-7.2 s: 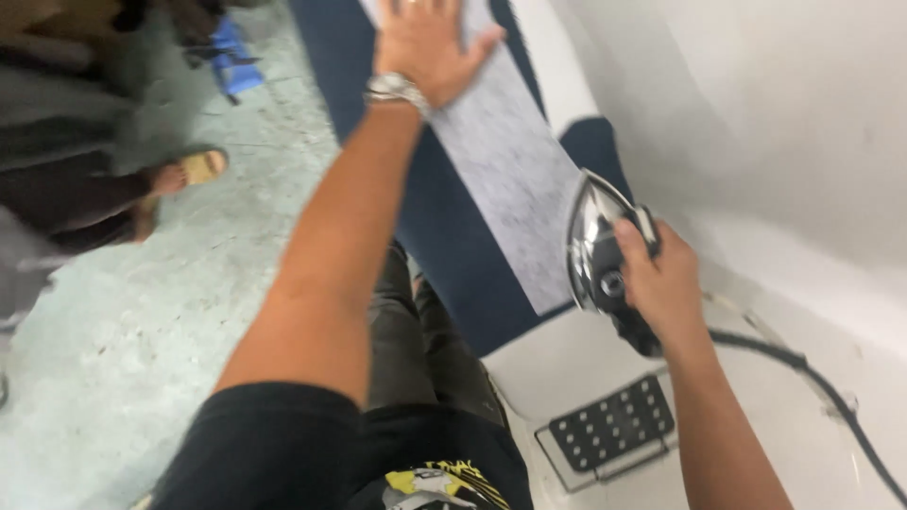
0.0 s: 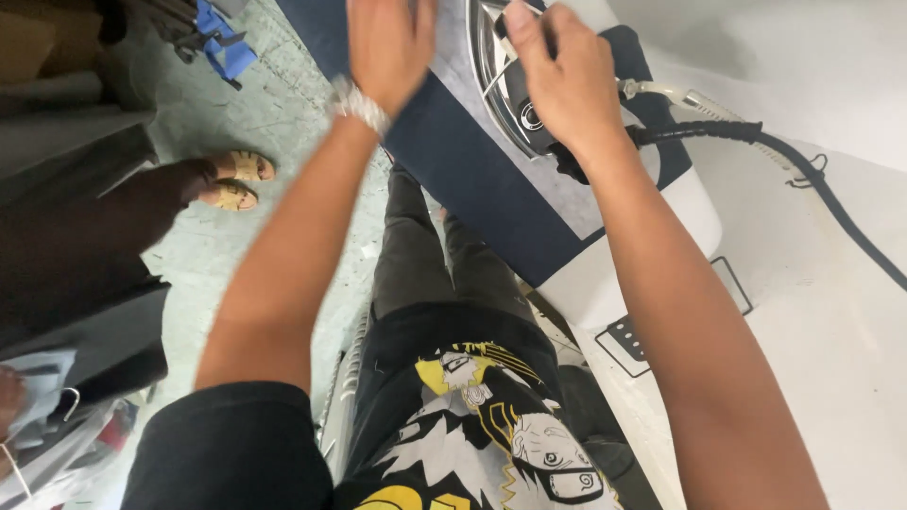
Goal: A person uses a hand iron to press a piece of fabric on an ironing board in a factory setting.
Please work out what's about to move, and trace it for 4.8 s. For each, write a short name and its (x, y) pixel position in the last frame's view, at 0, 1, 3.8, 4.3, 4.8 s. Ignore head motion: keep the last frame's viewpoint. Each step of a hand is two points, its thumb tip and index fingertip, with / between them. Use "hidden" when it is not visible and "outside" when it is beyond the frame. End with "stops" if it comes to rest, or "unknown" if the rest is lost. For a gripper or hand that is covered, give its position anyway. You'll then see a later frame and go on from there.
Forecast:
steam iron with black handle: (531, 88) (546, 100) (654, 196) (599, 251) (684, 348)
navy fabric with grey interfacing strip: (453, 106) (453, 106) (453, 106) (453, 106) (491, 158)
right hand: (518, 17)/(532, 53) (540, 45)/(560, 39) (669, 141)/(673, 175) (579, 234)/(598, 221) (713, 313)/(705, 313)

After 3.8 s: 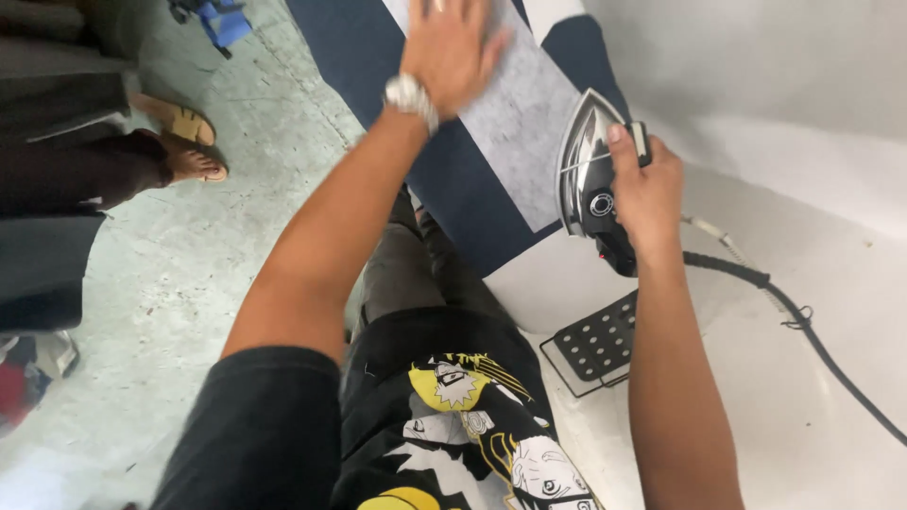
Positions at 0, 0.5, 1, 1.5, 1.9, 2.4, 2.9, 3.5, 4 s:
steam iron with black handle: (599, 181) (545, 239) (617, 349) (589, 274) outside outside outside outside outside
navy fabric with grey interfacing strip: (475, 127) (475, 127) (448, 45) (460, 118) (399, 40) (395, 15) stops
right hand: (616, 123)/(620, 163) (525, 214)/(548, 211) (646, 310)/(642, 316) (589, 242)/(602, 257) outside outside outside outside outside

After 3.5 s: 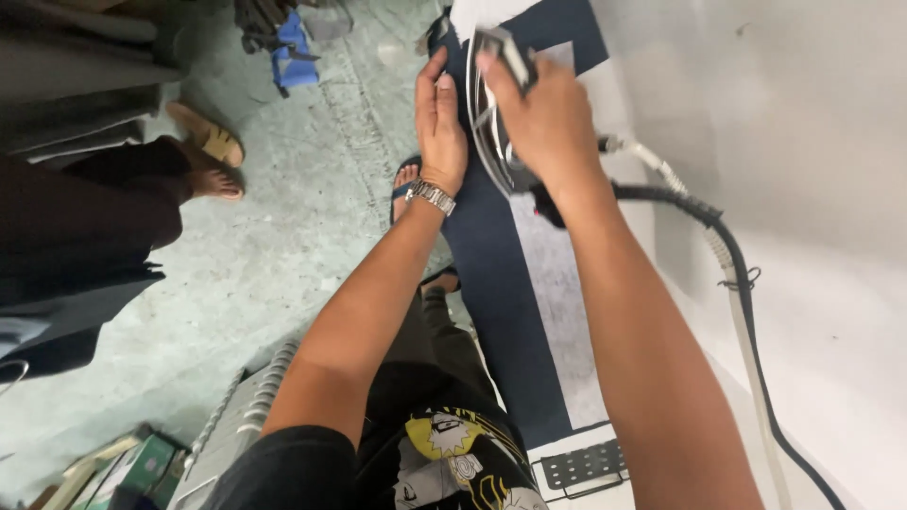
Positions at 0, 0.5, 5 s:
steam iron with black handle: (507, 120) (506, 145) (564, 176)
left hand: (442, 82)/(442, 51) (449, 72)/(443, 44) (506, 80)/(533, 51)
right hand: (486, 61)/(514, 76) (502, 108)/(526, 145) (559, 136)/(580, 179)

